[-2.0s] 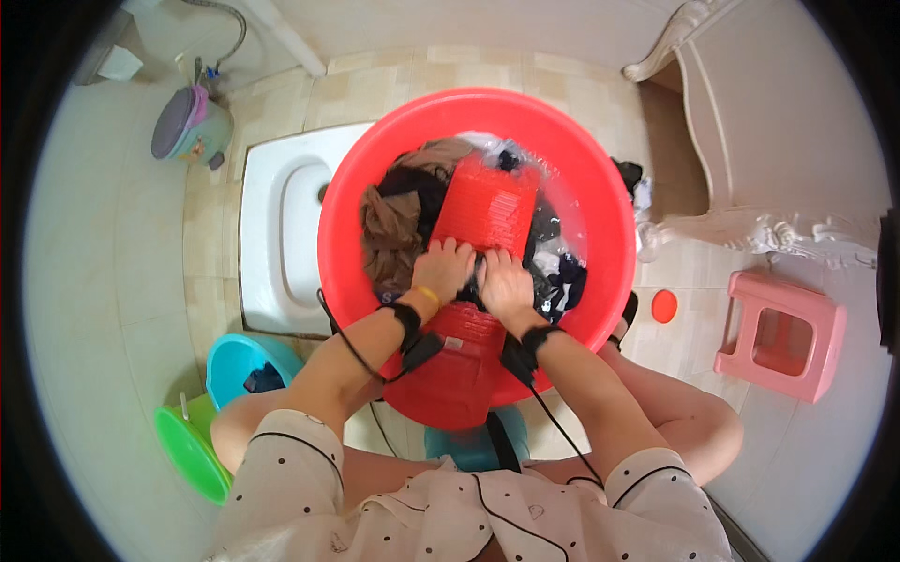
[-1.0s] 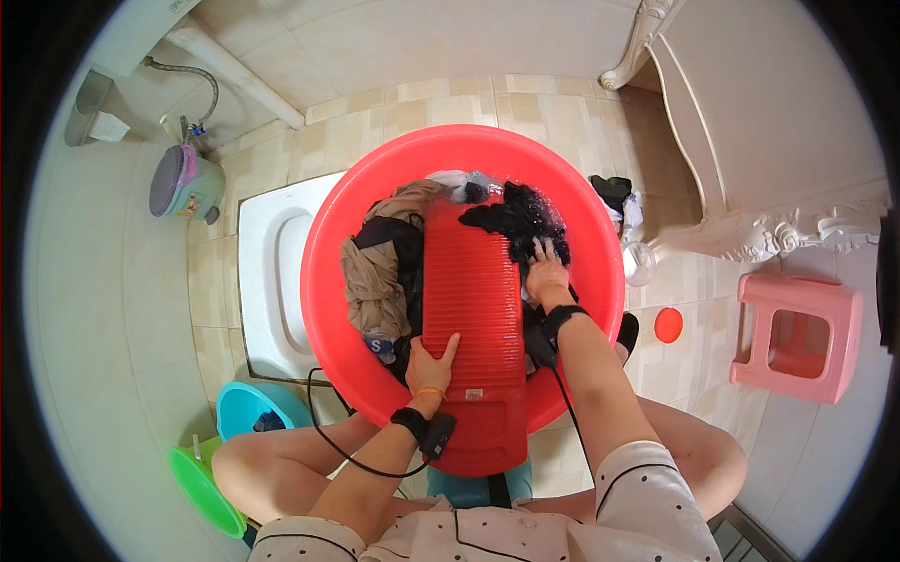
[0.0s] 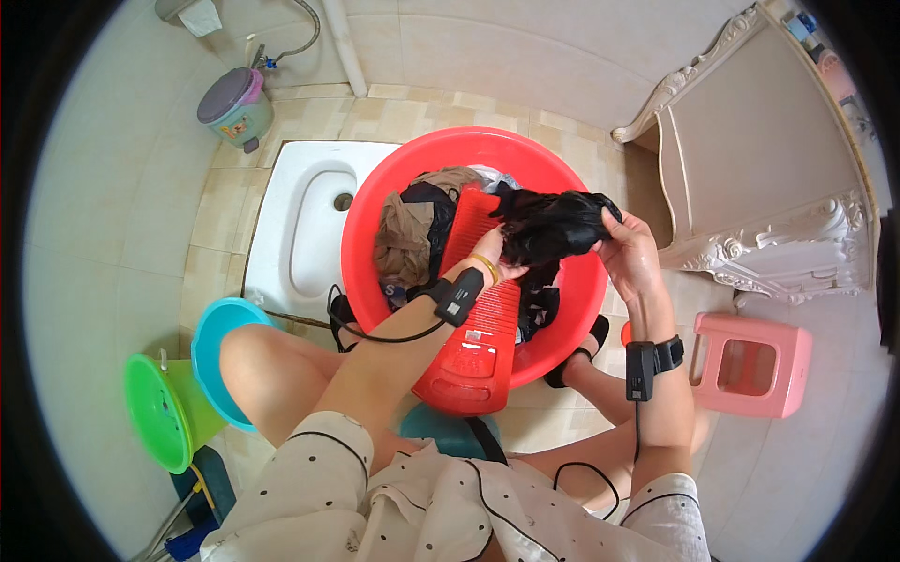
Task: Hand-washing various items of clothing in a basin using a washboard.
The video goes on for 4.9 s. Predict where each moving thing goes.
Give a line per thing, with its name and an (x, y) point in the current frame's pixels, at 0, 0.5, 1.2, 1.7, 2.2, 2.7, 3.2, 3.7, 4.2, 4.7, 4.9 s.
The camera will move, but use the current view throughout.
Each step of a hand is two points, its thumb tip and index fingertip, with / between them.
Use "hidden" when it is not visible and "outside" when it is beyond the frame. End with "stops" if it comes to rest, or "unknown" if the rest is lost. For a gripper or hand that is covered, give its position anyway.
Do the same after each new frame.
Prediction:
wet black garment: (551, 225) (488, 278) (484, 264) (472, 300) (476, 291) (477, 276) (471, 311) (477, 273) (482, 264) (491, 266) (498, 265)
left hand: (503, 217)/(519, 226) (464, 268)/(449, 237) (448, 222)/(469, 228) (465, 314)/(464, 286) (464, 312)/(459, 285) (465, 266)/(459, 245) (465, 310)/(467, 289) (473, 259)/(470, 246) (478, 257)/(471, 248) (487, 231)/(482, 213) (537, 207)/(538, 184)
right hand: (603, 210)/(585, 208) (497, 282)/(535, 252) (505, 291)/(507, 250) (480, 315)/(484, 291) (478, 308)/(483, 277) (496, 280)/(501, 266) (475, 305)/(483, 288) (487, 251)/(498, 245) (491, 250)/(495, 244) (500, 290)/(513, 252) (496, 305)/(499, 281)

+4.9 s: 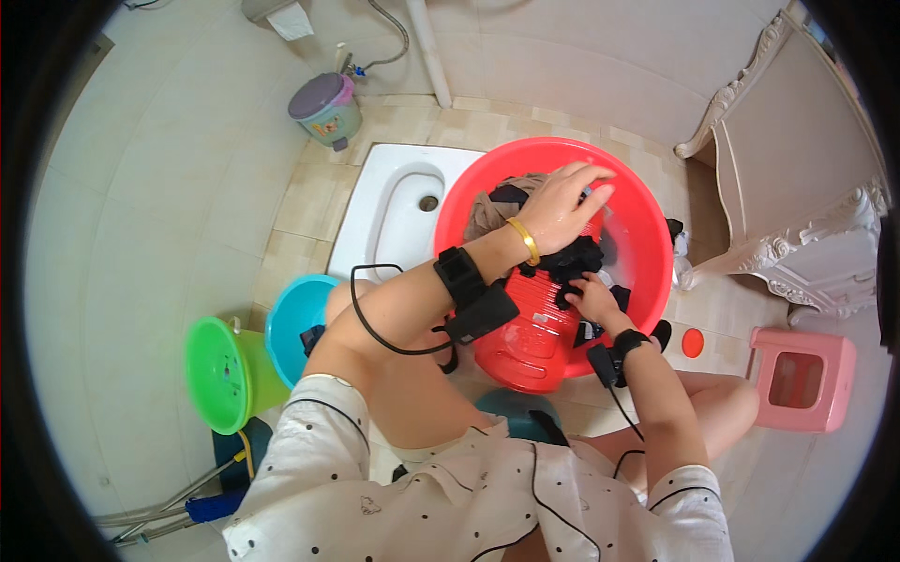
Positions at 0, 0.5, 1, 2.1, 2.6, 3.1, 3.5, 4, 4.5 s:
wet black garment: (571, 261) (561, 253) (556, 253) (619, 249) (604, 247) (575, 256) (592, 243) (584, 249) (588, 252)
left hand: (609, 192)/(608, 176) (594, 143)/(635, 158) (585, 131)/(628, 141) (531, 108)/(611, 112) (569, 182)/(582, 183) (548, 166)/(559, 168) (550, 171)/(559, 172) (564, 190)/(569, 189) (520, 263)/(510, 255)
right hand: (568, 300)/(570, 279) (572, 294)/(577, 255) (565, 285)/(567, 278) (661, 211)/(663, 207) (675, 201)/(651, 196) (606, 286)/(604, 256) (639, 260)/(643, 246) (602, 278)/(612, 257) (620, 287)/(617, 275)

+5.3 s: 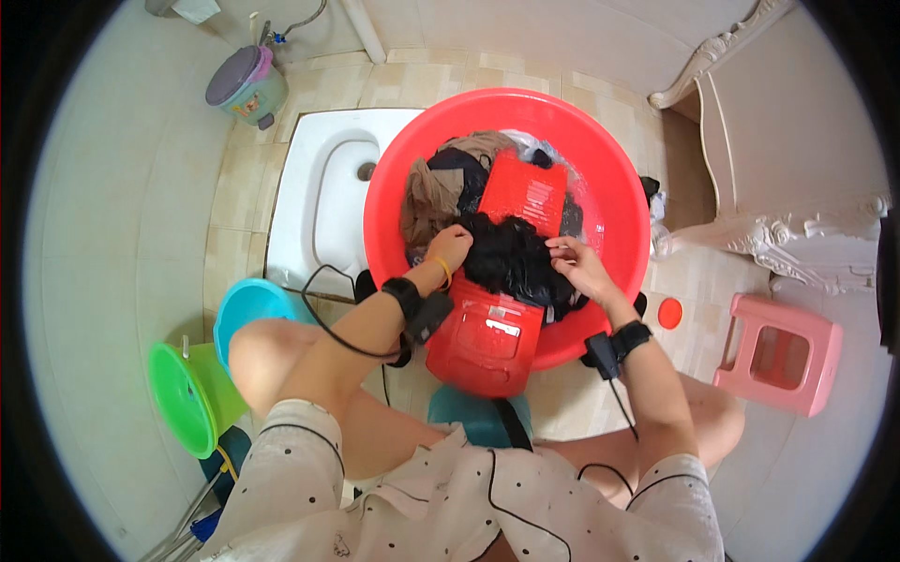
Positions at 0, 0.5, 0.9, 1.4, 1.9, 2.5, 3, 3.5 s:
wet black garment: (509, 259) (497, 285) (500, 244) (496, 289) (504, 247) (512, 231) (515, 235) (531, 243)
left hand: (476, 230)/(475, 229) (490, 307)/(493, 284) (495, 235)/(489, 211) (483, 301)/(488, 280) (491, 215)/(481, 211) (504, 219)/(498, 210) (503, 224)/(490, 216) (502, 265)/(491, 244)
right hand: (556, 257)/(550, 245) (503, 320)/(502, 292) (514, 267)/(519, 238) (503, 313)/(504, 278) (532, 221)/(545, 214) (524, 229)/(533, 220) (522, 220)/(543, 203) (838, 295)/(789, 213)

